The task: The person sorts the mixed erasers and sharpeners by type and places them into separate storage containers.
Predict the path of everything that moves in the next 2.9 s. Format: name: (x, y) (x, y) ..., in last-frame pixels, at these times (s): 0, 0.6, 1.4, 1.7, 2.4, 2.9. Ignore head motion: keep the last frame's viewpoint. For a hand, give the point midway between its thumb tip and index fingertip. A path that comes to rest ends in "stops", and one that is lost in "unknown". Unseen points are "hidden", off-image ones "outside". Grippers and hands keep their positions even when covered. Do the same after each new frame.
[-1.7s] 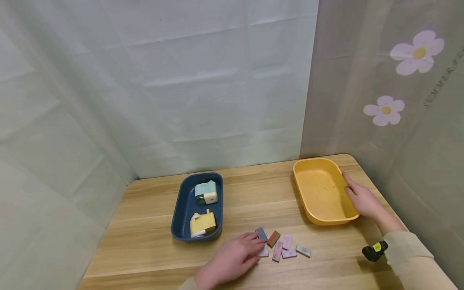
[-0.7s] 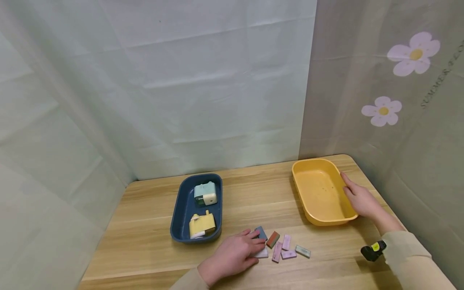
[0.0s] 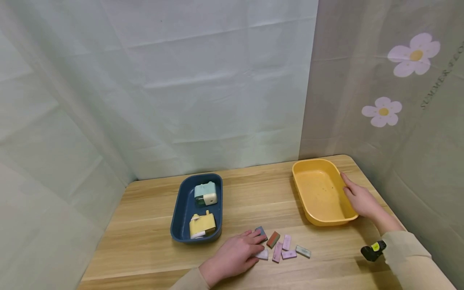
white eraser: (262, 255) (263, 256) (268, 240) (275, 230) (310, 210) (326, 207)
left hand: (255, 255) (255, 255) (260, 241) (270, 232) (303, 211) (317, 209)

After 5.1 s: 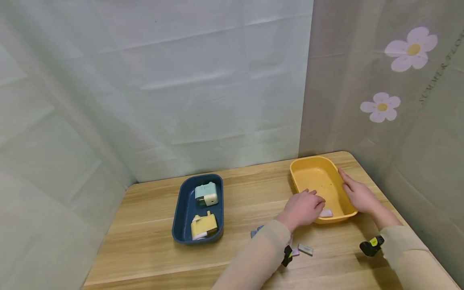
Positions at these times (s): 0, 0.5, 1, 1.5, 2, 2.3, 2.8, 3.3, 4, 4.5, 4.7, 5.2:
left hand: (318, 204) (314, 204) (296, 205) (278, 215) (266, 235) (257, 237) (252, 237) (252, 237) (251, 237) (251, 235) (250, 233) (251, 229)

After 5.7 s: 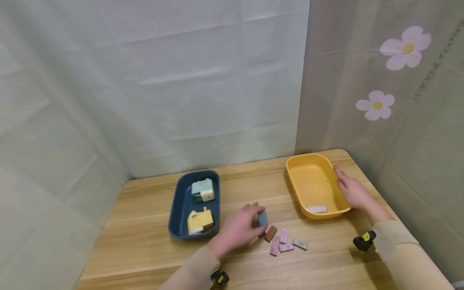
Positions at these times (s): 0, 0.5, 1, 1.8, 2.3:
blue-gray eraser: (262, 218) (277, 211) (291, 202) (309, 196) (310, 197)
left hand: (258, 219) (273, 211) (287, 202) (304, 196) (302, 199)

